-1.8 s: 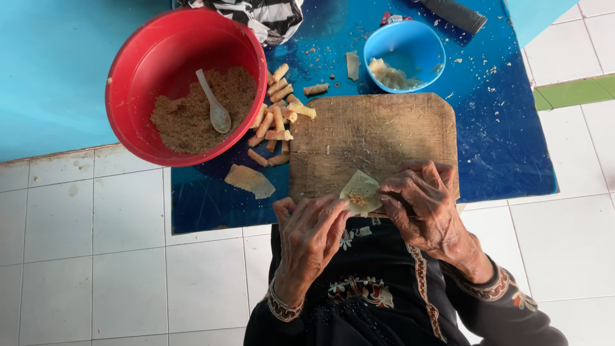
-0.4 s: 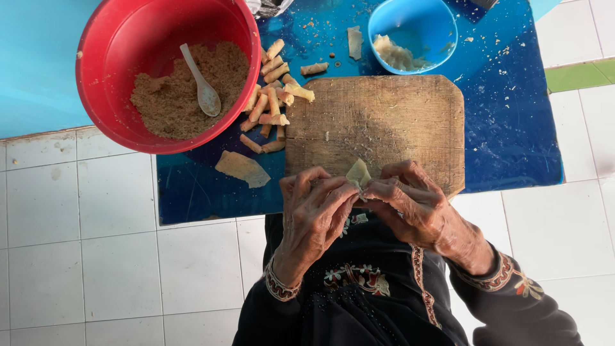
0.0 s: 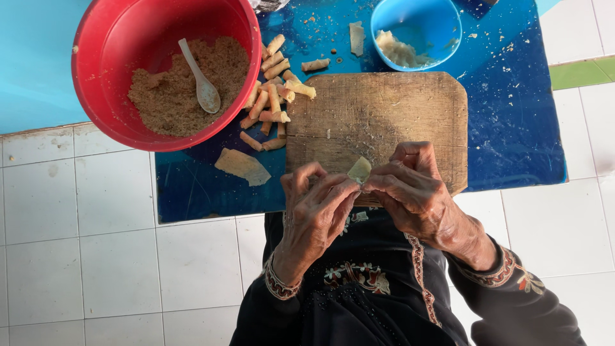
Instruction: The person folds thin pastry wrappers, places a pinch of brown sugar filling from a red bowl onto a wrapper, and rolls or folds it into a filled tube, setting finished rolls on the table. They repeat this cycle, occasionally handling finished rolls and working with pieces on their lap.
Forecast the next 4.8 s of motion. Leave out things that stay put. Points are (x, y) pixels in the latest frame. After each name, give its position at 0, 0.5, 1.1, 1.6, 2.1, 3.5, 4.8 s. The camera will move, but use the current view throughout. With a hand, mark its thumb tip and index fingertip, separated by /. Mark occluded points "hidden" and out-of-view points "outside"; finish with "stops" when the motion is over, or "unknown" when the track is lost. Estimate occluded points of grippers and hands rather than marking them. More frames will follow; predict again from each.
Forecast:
pastry wrapper with brown sugar filling (small roll): (359, 173) (359, 171) (358, 170) (358, 169) (362, 168) (358, 159) (292, 51)
left hand: (359, 197)/(358, 184) (356, 196)/(355, 180) (356, 195)/(357, 178) (349, 192)/(353, 178) (350, 188)/(351, 170) (351, 185)/(334, 149) (232, 171)/(199, 138)
right hand: (373, 197)/(366, 184) (369, 191)/(368, 180) (376, 187)/(365, 171) (370, 186)/(366, 175) (369, 188)/(366, 170) (358, 194)/(360, 156) (256, 175)/(244, 144)

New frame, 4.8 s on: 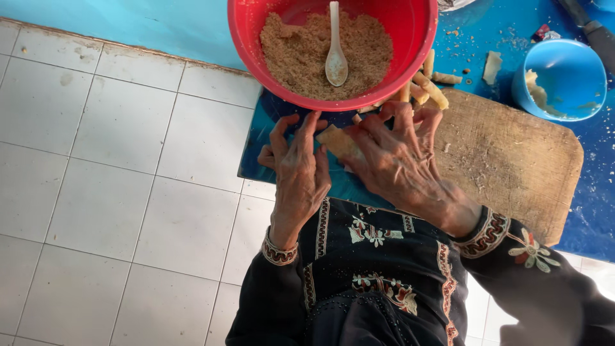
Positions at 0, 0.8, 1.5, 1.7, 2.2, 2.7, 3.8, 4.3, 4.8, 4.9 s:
torn pastry wrapper piece: (338, 143) (428, 203) (491, 211) (469, 207) (400, 166) (351, 124) (361, 139) stops
black-and-white striped plastic bag: (455, 3) (455, 3) (455, 3) (455, 3) (455, 3) (455, 3) outside outside outside outside
left hand: (322, 151)/(314, 108) (410, 198)/(412, 187) (450, 211)/(461, 192) (452, 209)/(460, 180) (390, 155)/(388, 150) (345, 124)/(345, 115) (358, 148)/(358, 125) stops
right hand: (346, 164)/(351, 130) (421, 223)/(438, 188) (508, 210)/(509, 197) (462, 218)/(475, 200) (440, 185)/(453, 159) outside outside outside outside outside

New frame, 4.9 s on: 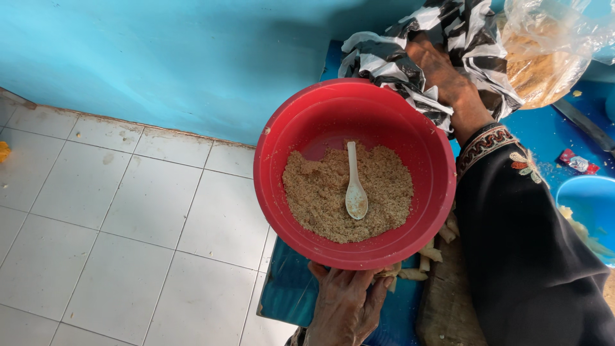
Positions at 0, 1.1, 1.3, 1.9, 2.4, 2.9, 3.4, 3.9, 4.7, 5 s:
torn pastry wrapper piece: (390, 276) (392, 280) (392, 281) (392, 281) (391, 280) (391, 276) (381, 273) (467, 96) hidden hidden
black-and-white striped plastic bag: (432, 60) (437, 64) (436, 64) (441, 66) (442, 68) (452, 76) (458, 81) stops
stack of pale yellow pastry wrappers: hidden hidden hidden hidden hidden (451, 42) (538, 157) (601, 316) (585, 343) (491, 335)
left hand: (388, 282)/(386, 254) (393, 288)/(392, 264) (393, 286)/(390, 261) (394, 287)/(391, 259) (393, 287)/(391, 260) (390, 284)/(388, 260) (376, 270)/(376, 262) (464, 86)/(465, 68) (546, 321)/(532, 240) outside
right hand: (396, 54)/(378, 19) (393, 55)/(385, 33) (393, 60)/(385, 39) (388, 58)/(387, 45) (391, 56)/(394, 49) (436, 44)/(447, 15) (571, 164)/(554, 127) outside outside outside/(513, 328)

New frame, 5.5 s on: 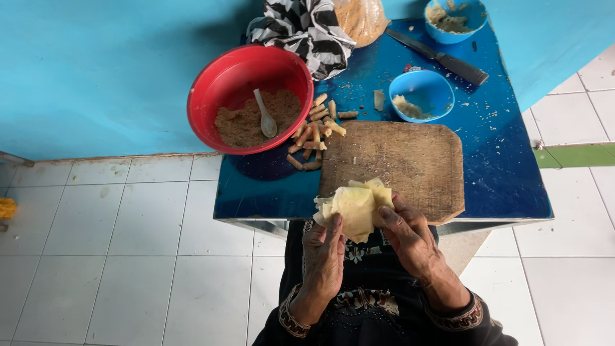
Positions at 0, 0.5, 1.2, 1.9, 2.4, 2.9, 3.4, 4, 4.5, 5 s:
stack of pale yellow pastry wrappers: (354, 209) (319, 242) (334, 254) (327, 252) (328, 258) (329, 269) (327, 268) (284, 220) (267, 194) (267, 194)
thin pale yellow pastry wrapper: hidden (344, 202) (354, 208) (370, 232) (364, 242) (372, 247) (369, 264) (366, 247) (357, 238) (347, 229)
left hand: (337, 218)/(347, 210) (311, 244)/(324, 238) (314, 249)/(332, 257) (336, 268)/(340, 257) (333, 271)/(339, 264) (336, 282)/(343, 276) (326, 277)/(342, 271) (287, 224)/(279, 203) (331, 252)/(325, 238) (346, 240)/(349, 235)
right hand: (384, 213)/(370, 200) (346, 223)/(345, 194) (341, 233)/(352, 201) (367, 252)/(371, 223) (355, 256)/(356, 234) (347, 265)/(354, 242) (351, 273)/(353, 258) (374, 256)/(370, 240) (359, 249)/(352, 234) (357, 251)/(358, 236)

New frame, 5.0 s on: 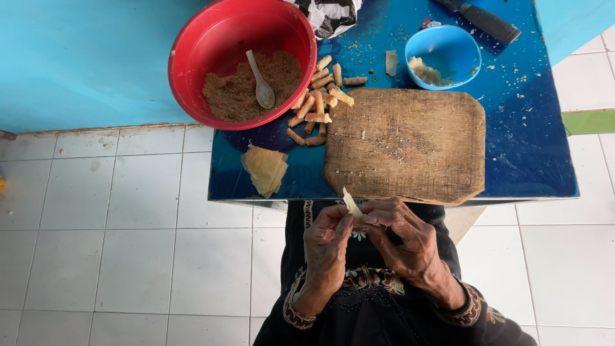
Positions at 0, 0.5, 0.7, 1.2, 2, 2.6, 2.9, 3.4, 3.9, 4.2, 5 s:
thin pastry wrapper: hidden (366, 220) (359, 224) (343, 218) (297, 174) stops
thin pale yellow pastry wrapper: (353, 206) (376, 222) (370, 215) (378, 210) (373, 206) (377, 225) (383, 229) (379, 224) (374, 220) (379, 221) (371, 237)
left hand: (350, 217)/(353, 211) (353, 226)/(351, 212) (340, 225)/(338, 214) (317, 227)/(315, 216) (344, 220)/(320, 188) (357, 227)/(365, 215) (354, 228)/(368, 218) (368, 239)/(367, 221) (380, 252)/(381, 234) (375, 239)/(372, 226) (369, 239)/(367, 225)
right hand: (363, 230)/(365, 215) (396, 211)/(386, 210) (398, 201)/(391, 200) (407, 192)/(401, 192) (394, 213)/(385, 194) (390, 220)/(386, 213) (402, 218)/(397, 209) (395, 218)/(402, 201) (387, 241)/(376, 228) (383, 250)/(381, 238) (380, 255)/(377, 242)

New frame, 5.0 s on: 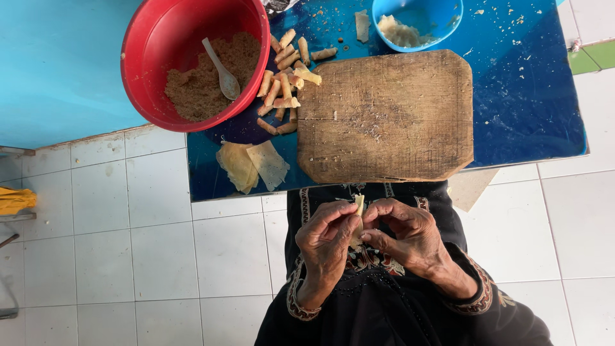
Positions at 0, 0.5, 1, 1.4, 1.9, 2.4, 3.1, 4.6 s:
thin pastry wrapper: hidden hidden (352, 223) (312, 225) (277, 160) stops
thin pale yellow pastry wrapper: (357, 217) (362, 222) (369, 212) (377, 223) (377, 205) (364, 211) (372, 144) (392, 134)
left hand: (356, 219)/(351, 206) (356, 222)/(350, 211) (335, 224)/(335, 216) (292, 214)/(290, 202) (279, 152)/(272, 134) (361, 201)/(357, 196) (355, 148)/(350, 127) (377, 161)/(368, 142)
right hand: (369, 235)/(365, 221) (372, 230)/(367, 226) (388, 214)/(375, 198) (402, 217)/(389, 207) (399, 197)/(385, 188) (378, 206)/(370, 189) (381, 142)/(389, 123) (408, 106)/(417, 82)

